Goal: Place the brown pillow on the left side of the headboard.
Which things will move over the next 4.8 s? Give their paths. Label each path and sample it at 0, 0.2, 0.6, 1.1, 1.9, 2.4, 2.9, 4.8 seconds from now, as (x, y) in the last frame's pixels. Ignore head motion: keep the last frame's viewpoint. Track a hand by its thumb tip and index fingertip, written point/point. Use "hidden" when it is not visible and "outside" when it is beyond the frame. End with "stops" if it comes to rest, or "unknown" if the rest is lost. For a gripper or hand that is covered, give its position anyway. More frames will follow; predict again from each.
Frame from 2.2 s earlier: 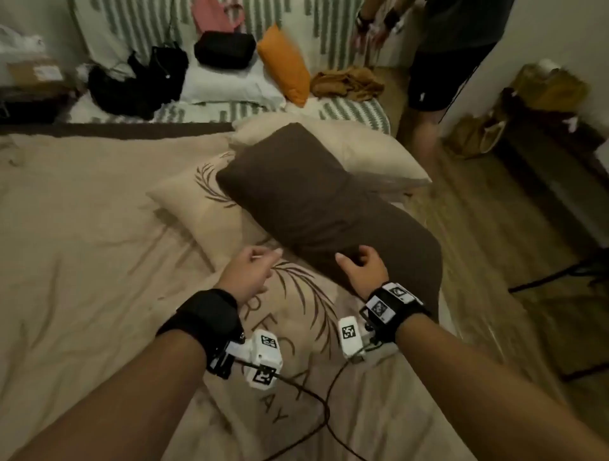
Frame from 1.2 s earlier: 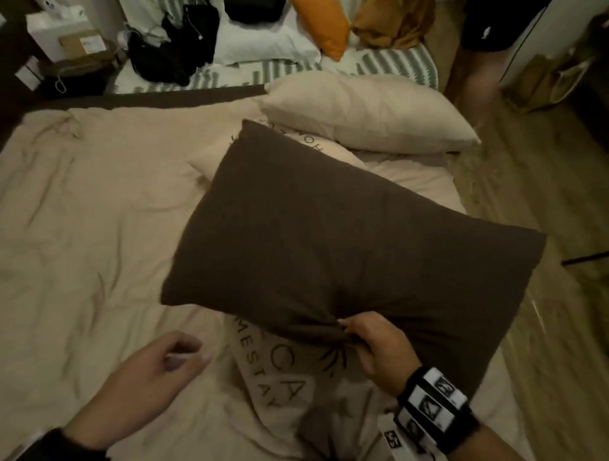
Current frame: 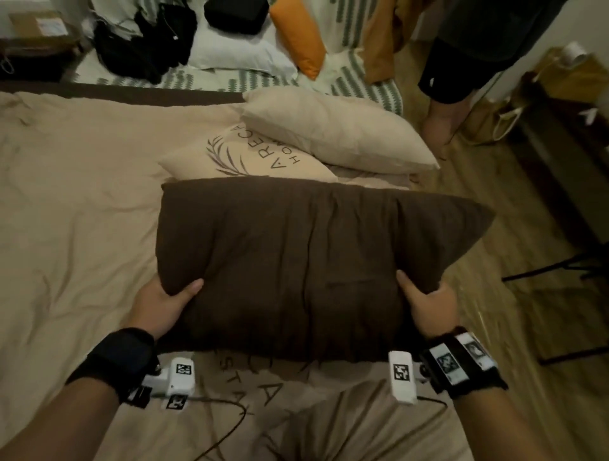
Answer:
brown pillow: (309, 266) (256, 278) outside outside outside outside outside outside
left hand: (202, 281)/(186, 268) (86, 348)/(68, 330) outside outside unknown
right hand: (397, 273)/(408, 272) (357, 265)/(373, 247) outside outside outside outside outside unknown

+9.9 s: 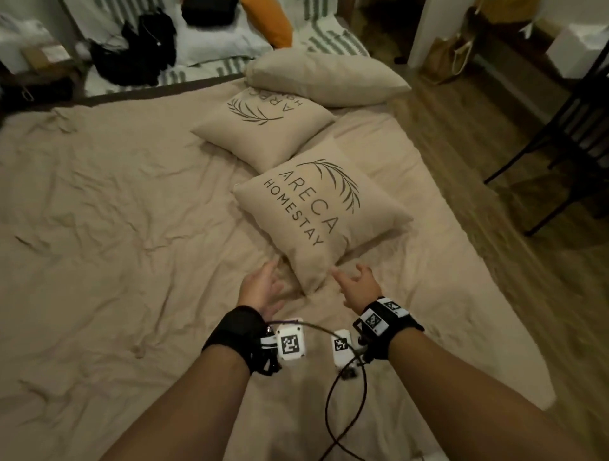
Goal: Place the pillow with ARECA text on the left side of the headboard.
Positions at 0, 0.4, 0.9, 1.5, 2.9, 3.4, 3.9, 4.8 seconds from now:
beige ARECA Homestay pillow: (316, 204) (317, 203) (311, 252) (226, 437) outside outside outside outside
left hand: (281, 255)/(277, 262) (263, 270)/(256, 277) (226, 292)/(223, 300) (60, 455)/(104, 449) outside outside outside outside
right hand: (331, 263)/(352, 265) (321, 230)/(322, 254) (292, 280)/(306, 287) outside outside outside outside outside

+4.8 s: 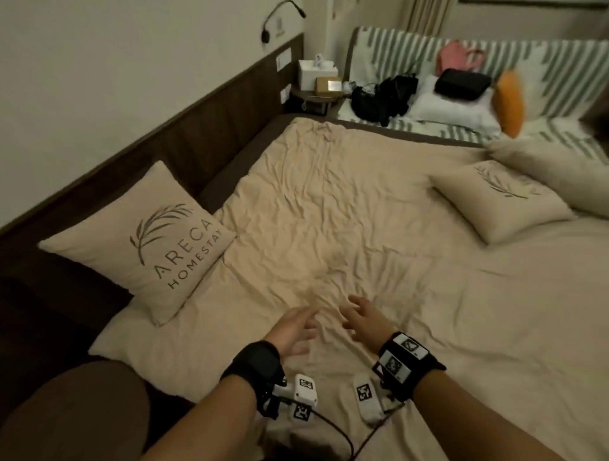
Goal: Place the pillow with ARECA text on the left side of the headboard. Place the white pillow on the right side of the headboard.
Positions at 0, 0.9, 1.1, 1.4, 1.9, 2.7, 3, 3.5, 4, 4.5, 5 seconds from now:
plain off-white pillow: (561, 173) (561, 173) (561, 173) (561, 173) (561, 173) (561, 173) (561, 173) (561, 173) (561, 173) (561, 173) outside
left hand: (324, 307)/(322, 315) outside outside outside outside outside outside outside outside outside/(608, 190) outside
right hand: (343, 308)/(351, 301) outside outside outside outside outside outside outside outside outside outside

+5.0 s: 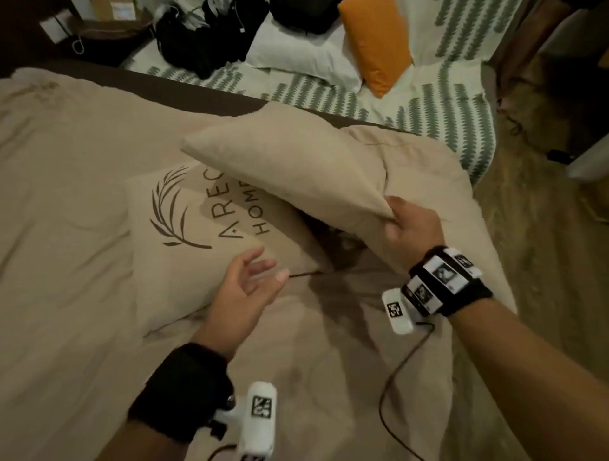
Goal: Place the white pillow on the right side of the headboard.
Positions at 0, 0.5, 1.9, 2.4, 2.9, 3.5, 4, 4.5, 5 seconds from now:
plain off-white pillow: (352, 195) (267, 384) outside hidden hidden hidden hidden outside outside
left hand: (282, 287)/(259, 257) (164, 335)/(129, 284) unknown
right hand: (386, 232)/(379, 209) outside outside unknown

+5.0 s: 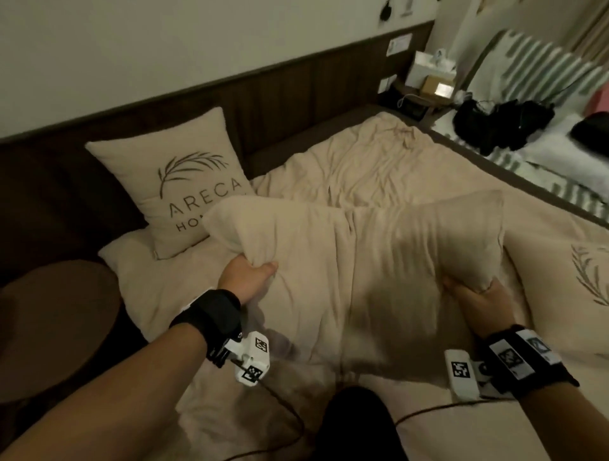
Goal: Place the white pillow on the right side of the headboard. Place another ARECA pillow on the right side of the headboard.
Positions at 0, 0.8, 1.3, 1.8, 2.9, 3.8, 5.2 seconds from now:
plain off-white pillow: (352, 280) (360, 192) (303, 150) (311, 115) (305, 106) (303, 109) (273, 87)
left hand: (278, 261)/(268, 258) (291, 164)/(281, 161) (257, 138)/(254, 142) (259, 118)/(257, 125) (276, 115)/(256, 120) (270, 108)/(257, 105) (280, 136)/(280, 127)
right hand: (442, 277)/(459, 264) (427, 180)/(442, 174) (362, 135)/(384, 130) (362, 73)/(389, 70) (335, 115)/(346, 113) (333, 113)/(341, 114) (296, 145)/(310, 137)

